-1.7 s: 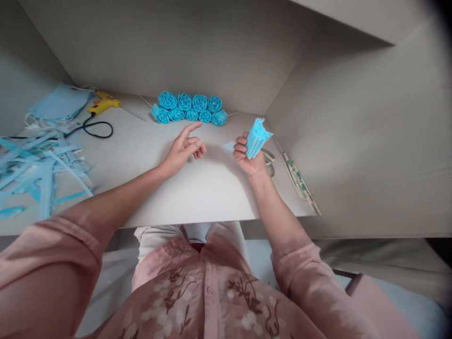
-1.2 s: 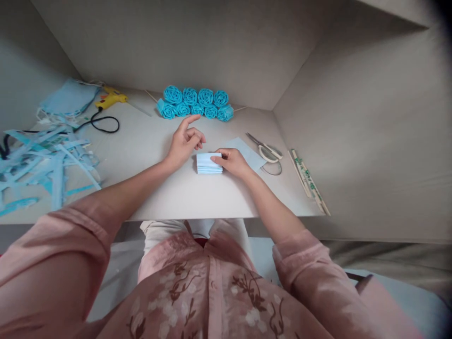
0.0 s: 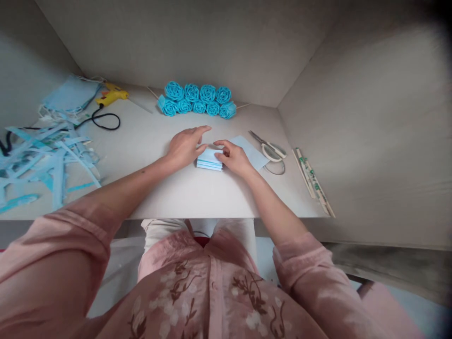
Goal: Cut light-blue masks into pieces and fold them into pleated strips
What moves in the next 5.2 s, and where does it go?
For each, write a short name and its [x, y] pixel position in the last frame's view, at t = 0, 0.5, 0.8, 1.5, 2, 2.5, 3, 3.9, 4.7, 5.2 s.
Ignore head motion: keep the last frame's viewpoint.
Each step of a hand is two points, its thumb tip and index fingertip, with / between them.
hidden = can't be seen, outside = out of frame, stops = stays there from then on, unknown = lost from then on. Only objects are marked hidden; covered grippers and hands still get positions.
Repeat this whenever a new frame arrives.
single light-blue mask piece: [250, 153] [242, 147] [246, 148] [206, 139] [207, 130] [209, 135] [207, 125] [214, 114] [219, 115] [211, 117]
left hand: [204, 147]/[211, 131] [215, 163]/[218, 164] [215, 162]/[218, 164] [210, 130]/[212, 134] [194, 117]/[199, 133] [198, 120]/[192, 140] [188, 112]/[200, 126] [204, 125]/[203, 124] [212, 136]/[208, 120] [206, 129]/[204, 123]
right hand: [217, 155]/[213, 146] [246, 135]/[243, 128] [249, 150]/[251, 150] [222, 135]/[222, 134] [233, 113]/[236, 133] [227, 117]/[231, 135] [224, 123]/[224, 138] [237, 114]/[228, 130] [243, 113]/[234, 126] [219, 127]/[221, 122]

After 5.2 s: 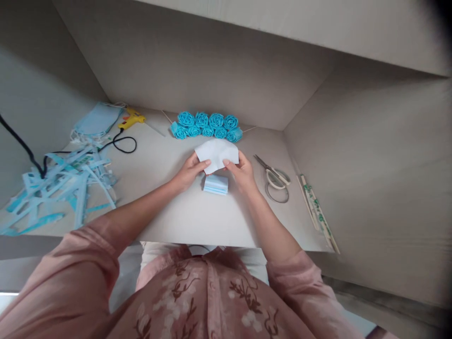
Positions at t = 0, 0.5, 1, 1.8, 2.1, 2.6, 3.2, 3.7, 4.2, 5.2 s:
single light-blue mask piece: [217, 154] [214, 154] [210, 155] [217, 160] [219, 161] [218, 164] [214, 160] [209, 180] [215, 169] [224, 163]
left hand: [212, 161]/[211, 152] [217, 167]/[212, 159] [216, 171]/[214, 160] [209, 157]/[210, 153] [206, 155]/[208, 151] [201, 149]/[206, 157] [206, 152]/[199, 137] [214, 168]/[214, 140] [214, 160]/[213, 164] [215, 163]/[208, 166]
right hand: [224, 159]/[226, 152] [212, 168]/[213, 166] [238, 151]/[229, 149] [228, 160]/[228, 157] [232, 156]/[230, 157] [238, 153]/[231, 156] [230, 157]/[232, 144] [221, 165]/[215, 169] [221, 161]/[222, 165] [241, 151]/[238, 155]

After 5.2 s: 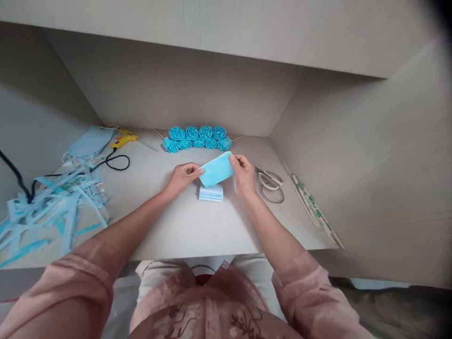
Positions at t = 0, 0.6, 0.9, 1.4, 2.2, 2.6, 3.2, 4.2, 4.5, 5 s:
single light-blue mask piece: [217, 169] [214, 167] [213, 167] [214, 170] [213, 173] [218, 170] [207, 178] [201, 177] [206, 186] [214, 170]
left hand: [207, 170]/[201, 174] [199, 163]/[197, 166] [198, 162]/[196, 165] [204, 165]/[204, 163] [211, 175]/[205, 179] [207, 172]/[200, 177] [211, 172]/[207, 175] [203, 163]/[203, 166] [212, 174]/[207, 181] [207, 169]/[201, 173]
right hand: [231, 156]/[229, 161] [231, 157]/[229, 160] [232, 157]/[230, 161] [230, 159]/[228, 161] [227, 161]/[226, 164] [235, 157]/[234, 158] [208, 173]/[210, 164] [211, 168]/[210, 163] [213, 167]/[213, 174] [227, 157]/[226, 163]

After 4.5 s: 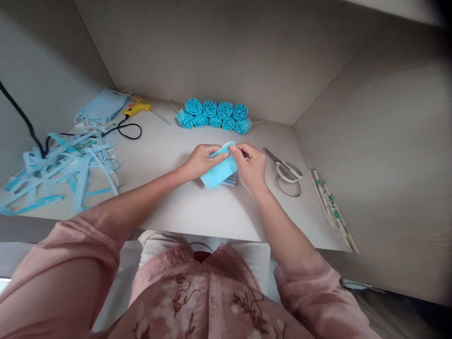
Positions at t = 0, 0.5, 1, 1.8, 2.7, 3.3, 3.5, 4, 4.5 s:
single light-blue mask piece: [220, 167] [232, 150] [232, 148] [229, 151] [234, 149] [235, 147] [235, 147] [235, 148] [230, 153]
left hand: [229, 154]/[222, 162] [224, 148]/[216, 152] [222, 144]/[217, 146] [225, 147]/[222, 143] [224, 147]/[215, 153] [221, 143]/[214, 149] [221, 143]/[215, 149] [221, 143]/[214, 151] [225, 152]/[226, 143]
right hand: [231, 146]/[230, 154] [249, 137]/[246, 144] [251, 136]/[248, 141] [245, 140]/[243, 141] [255, 136]/[252, 144] [257, 135]/[253, 144] [257, 136]/[253, 144] [258, 135]/[253, 143] [247, 141]/[244, 147]

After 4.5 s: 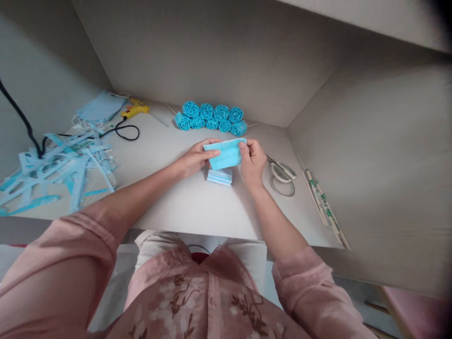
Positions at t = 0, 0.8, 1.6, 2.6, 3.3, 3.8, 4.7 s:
single light-blue mask piece: [226, 153] [220, 155] [221, 148] [220, 147] [221, 148] [219, 149] [214, 154]
left hand: [221, 152]/[222, 143] [222, 153]/[219, 156] [217, 146]/[214, 154] [210, 144]/[208, 145] [210, 145]/[208, 150] [208, 144]/[206, 147] [215, 148]/[211, 153]
right hand: [242, 142]/[240, 147] [230, 140]/[238, 154] [232, 134]/[232, 145] [233, 138]/[239, 151] [234, 138]/[239, 152] [233, 138]/[235, 151] [222, 143]/[226, 155]

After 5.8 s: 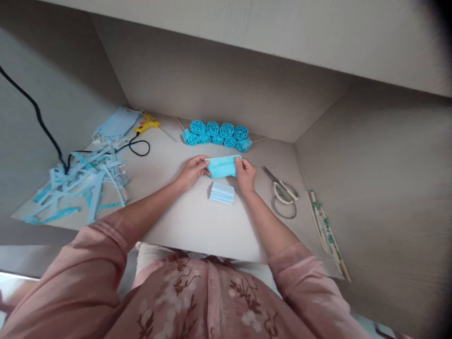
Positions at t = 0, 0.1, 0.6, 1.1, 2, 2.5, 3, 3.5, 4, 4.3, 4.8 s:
single light-blue mask piece: [223, 167] [223, 167] [221, 168] [221, 168] [219, 172] [224, 167] [223, 167] [221, 168] [222, 167] [221, 168] [216, 174]
left hand: [211, 162]/[209, 160] [213, 163]/[212, 158] [214, 165]/[211, 165] [213, 164]/[210, 165] [215, 168]/[216, 170] [215, 168]/[215, 166] [213, 163]/[211, 164] [216, 166]/[214, 156] [213, 163]/[211, 167] [214, 164]/[210, 169] [227, 168]/[226, 167]
right hand: [237, 158]/[241, 170] [237, 158]/[241, 171] [235, 159]/[238, 171] [235, 159]/[238, 171] [231, 161]/[231, 171] [237, 158]/[241, 170] [237, 158]/[242, 171] [234, 160]/[234, 170] [236, 158]/[240, 171] [237, 157]/[238, 169] [225, 163]/[225, 155]

